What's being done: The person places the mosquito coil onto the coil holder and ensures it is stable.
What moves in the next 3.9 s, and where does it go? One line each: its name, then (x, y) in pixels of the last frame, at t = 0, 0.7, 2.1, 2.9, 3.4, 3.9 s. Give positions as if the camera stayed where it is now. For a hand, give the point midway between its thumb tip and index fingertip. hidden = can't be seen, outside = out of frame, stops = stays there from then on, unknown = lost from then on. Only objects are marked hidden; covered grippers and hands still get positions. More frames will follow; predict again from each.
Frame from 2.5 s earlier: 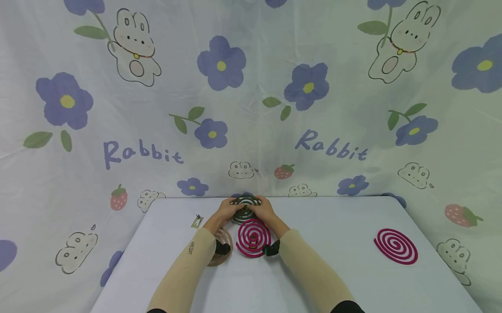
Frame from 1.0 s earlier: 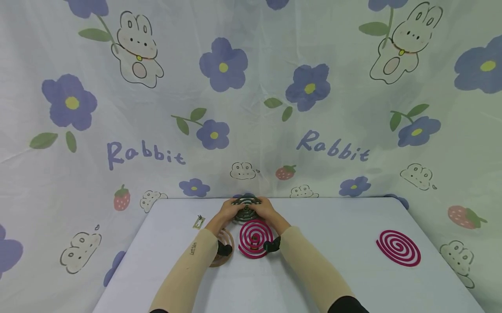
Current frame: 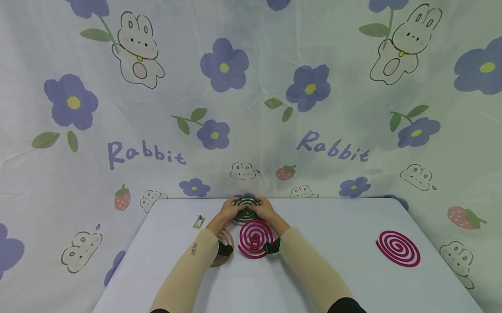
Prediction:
left hand: (238, 204) (238, 204) (237, 205) (226, 199) (224, 198) (222, 209)
right hand: (246, 205) (245, 207) (255, 210) (275, 210) (299, 209) (341, 215)

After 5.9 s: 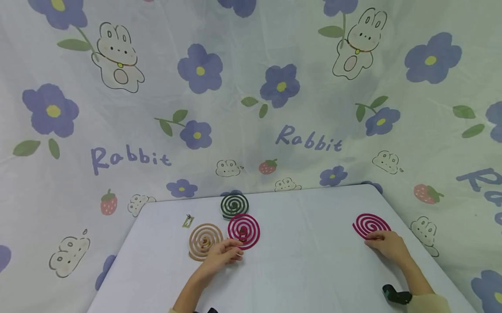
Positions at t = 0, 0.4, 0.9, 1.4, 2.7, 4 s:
magenta mosquito coil: (372, 228) (363, 228) (350, 228) (338, 229) (313, 233) (311, 234)
left hand: (235, 250) (241, 253) (250, 253) (257, 252) (280, 250) (294, 245)
right hand: (365, 244) (359, 244) (345, 246) (333, 247) (307, 252) (314, 230)

